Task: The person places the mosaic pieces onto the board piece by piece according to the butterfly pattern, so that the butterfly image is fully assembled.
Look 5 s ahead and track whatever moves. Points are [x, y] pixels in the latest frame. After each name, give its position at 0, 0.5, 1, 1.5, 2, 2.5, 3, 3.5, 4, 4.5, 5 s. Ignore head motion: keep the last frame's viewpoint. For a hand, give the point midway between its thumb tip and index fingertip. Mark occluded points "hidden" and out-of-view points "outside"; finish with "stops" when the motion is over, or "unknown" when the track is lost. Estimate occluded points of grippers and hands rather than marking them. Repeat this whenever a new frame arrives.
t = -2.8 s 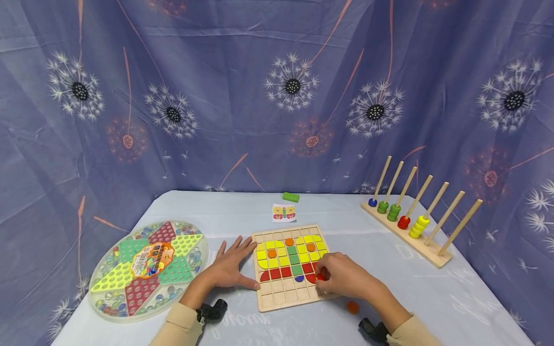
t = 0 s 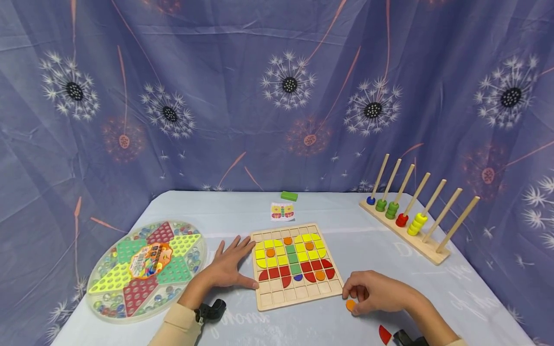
orange round mosaic piece: [351, 305] [351, 302] [332, 293] [297, 276] [278, 283] stops
red quarter-circle mosaic piece: [384, 334] [384, 334] [384, 334] [384, 334] [384, 334] [384, 334] [384, 334] [384, 334] [380, 338] [376, 339] [361, 312]
right hand: [350, 309] [351, 309] [331, 300] [295, 283] [276, 289] [278, 289] [312, 288] [363, 308] [379, 330] [372, 342] [361, 318]

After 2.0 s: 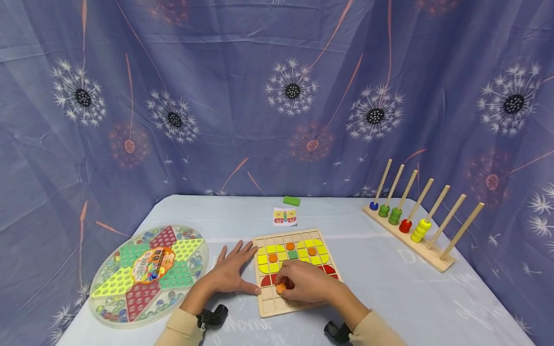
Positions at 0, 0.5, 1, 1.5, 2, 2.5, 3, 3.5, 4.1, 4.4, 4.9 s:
red quarter-circle mosaic piece: [388, 342] [388, 342] [388, 342] [388, 342] [384, 345] outside [365, 318] [360, 312] [315, 296] [298, 289] [277, 288]
right hand: [278, 294] [280, 295] [315, 293] [366, 315] [383, 337] outside [364, 325] [358, 320] [313, 302] [297, 296] [274, 295]

